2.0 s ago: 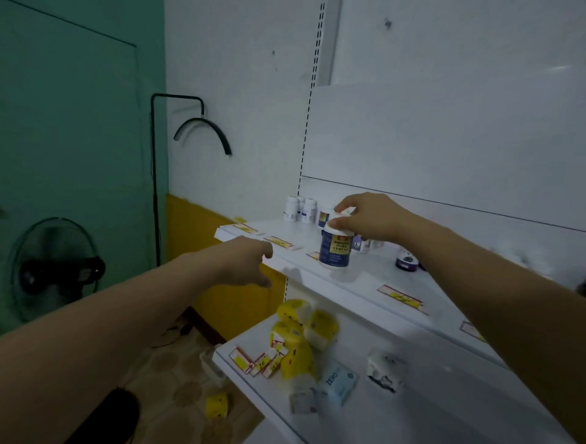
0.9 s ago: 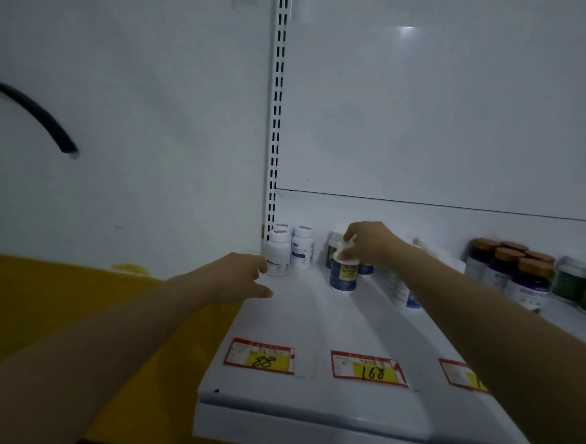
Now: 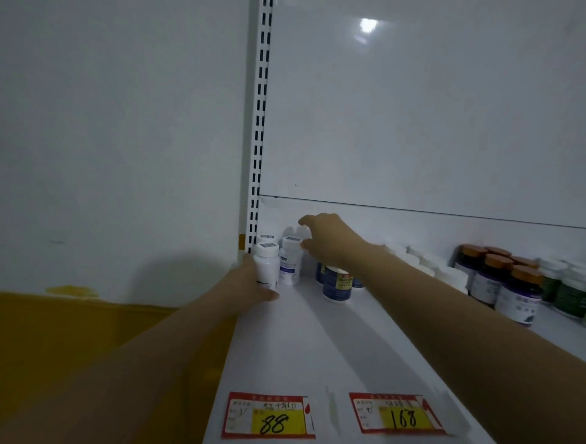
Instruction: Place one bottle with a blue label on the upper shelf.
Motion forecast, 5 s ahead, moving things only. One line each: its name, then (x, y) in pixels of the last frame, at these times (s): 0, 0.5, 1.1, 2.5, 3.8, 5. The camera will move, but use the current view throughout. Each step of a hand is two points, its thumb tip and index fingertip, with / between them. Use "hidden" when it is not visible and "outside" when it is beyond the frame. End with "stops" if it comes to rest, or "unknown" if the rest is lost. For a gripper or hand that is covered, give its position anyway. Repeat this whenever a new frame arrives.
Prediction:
left hand: (278, 295)/(259, 259) (276, 289)/(267, 263) (279, 288)/(263, 274) (337, 287)/(321, 249) (343, 294)/(326, 269) (433, 325)/(414, 296)
right hand: (305, 238)/(304, 221) (297, 253)/(299, 245) (297, 250)/(300, 241) (365, 237)/(360, 232) (428, 224)/(414, 223) (457, 317)/(443, 300)

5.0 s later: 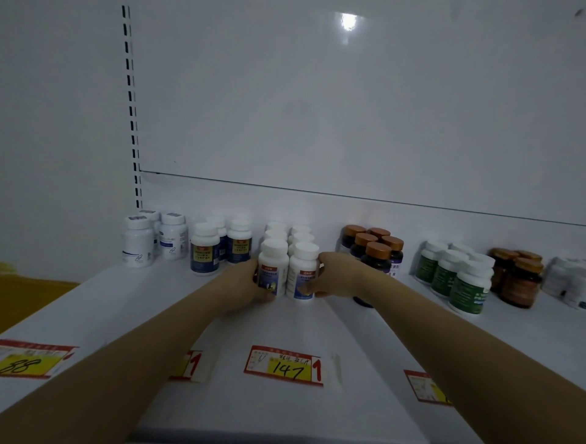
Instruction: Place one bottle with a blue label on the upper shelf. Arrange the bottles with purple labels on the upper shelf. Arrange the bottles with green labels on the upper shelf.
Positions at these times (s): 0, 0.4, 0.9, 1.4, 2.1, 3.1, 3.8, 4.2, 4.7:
dark bottle with purple label: (374, 265) (374, 265) (374, 265) (375, 273) (370, 274) (367, 273) (449, 278) stops
dark bottle with purple label: (392, 255) (392, 255) (392, 255) (385, 264) stops
white bottle with green label: (471, 287) (471, 287) (471, 287) (471, 287) (471, 287) (471, 287) (471, 287) (470, 287) (457, 285)
left hand: (277, 297)/(276, 271) (275, 302)/(269, 266) (379, 293)/(351, 242) (396, 316)/(369, 271) (386, 306)/(360, 278) (377, 307)/(363, 283) (438, 276)/(407, 205) (520, 326)/(464, 272) (496, 317)/(461, 277)
right hand: (302, 290)/(304, 276) (301, 286)/(312, 272) (428, 269)/(428, 249) (390, 285)/(393, 271) (389, 278)/(393, 270) (391, 284)/(394, 277) (487, 218)/(473, 212) (514, 293)/(509, 295) (481, 292)/(483, 295)

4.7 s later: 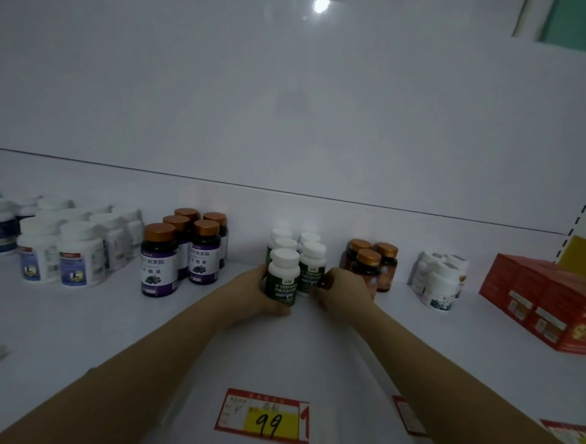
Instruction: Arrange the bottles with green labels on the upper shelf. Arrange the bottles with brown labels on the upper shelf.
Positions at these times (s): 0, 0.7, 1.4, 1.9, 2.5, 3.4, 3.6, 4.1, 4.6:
left hand: (295, 313)/(287, 268) (283, 317)/(282, 277) (287, 318)/(292, 275) (286, 318)/(283, 272) (288, 313)/(279, 269) (290, 309)/(282, 277) (288, 306)/(276, 277) (290, 295)/(248, 229) (384, 313)/(347, 267)
right hand: (311, 285)/(321, 289) (307, 284)/(317, 279) (293, 289)/(293, 274) (301, 285)/(309, 271) (301, 286)/(310, 271) (307, 296)/(326, 274) (307, 294)/(326, 274) (347, 271)/(342, 265) (405, 292)/(401, 289)

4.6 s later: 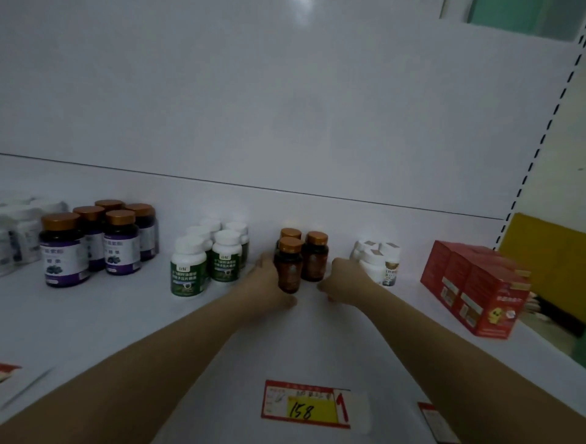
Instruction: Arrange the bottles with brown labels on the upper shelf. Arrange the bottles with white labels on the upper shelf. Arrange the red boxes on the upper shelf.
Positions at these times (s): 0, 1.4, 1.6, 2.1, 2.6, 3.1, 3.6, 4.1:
small white bottle with white label: (372, 265) (371, 272) (369, 271) (370, 271) (370, 272) (389, 272) stops
red box with cartoon: (494, 303) (494, 303) (494, 303) (494, 303) (494, 303) (494, 303) (484, 305) (482, 304)
red box with cartoon: hidden (524, 280) (524, 280) (524, 280) (524, 280) (524, 280) (510, 291) (504, 290)
left hand: (300, 300)/(273, 256) (387, 303)/(355, 271) (384, 297)/(358, 272) (383, 297)/(358, 273) (383, 303)/(350, 277) (459, 318)/(431, 270) (494, 343)/(476, 307) (501, 345)/(470, 306)
right hand: (327, 279)/(328, 277) (404, 288)/(405, 279) (401, 282)/(397, 285) (398, 284)/(395, 286) (403, 278)/(403, 279) (558, 250)/(544, 246) (503, 307)/(487, 289) (500, 310)/(484, 290)

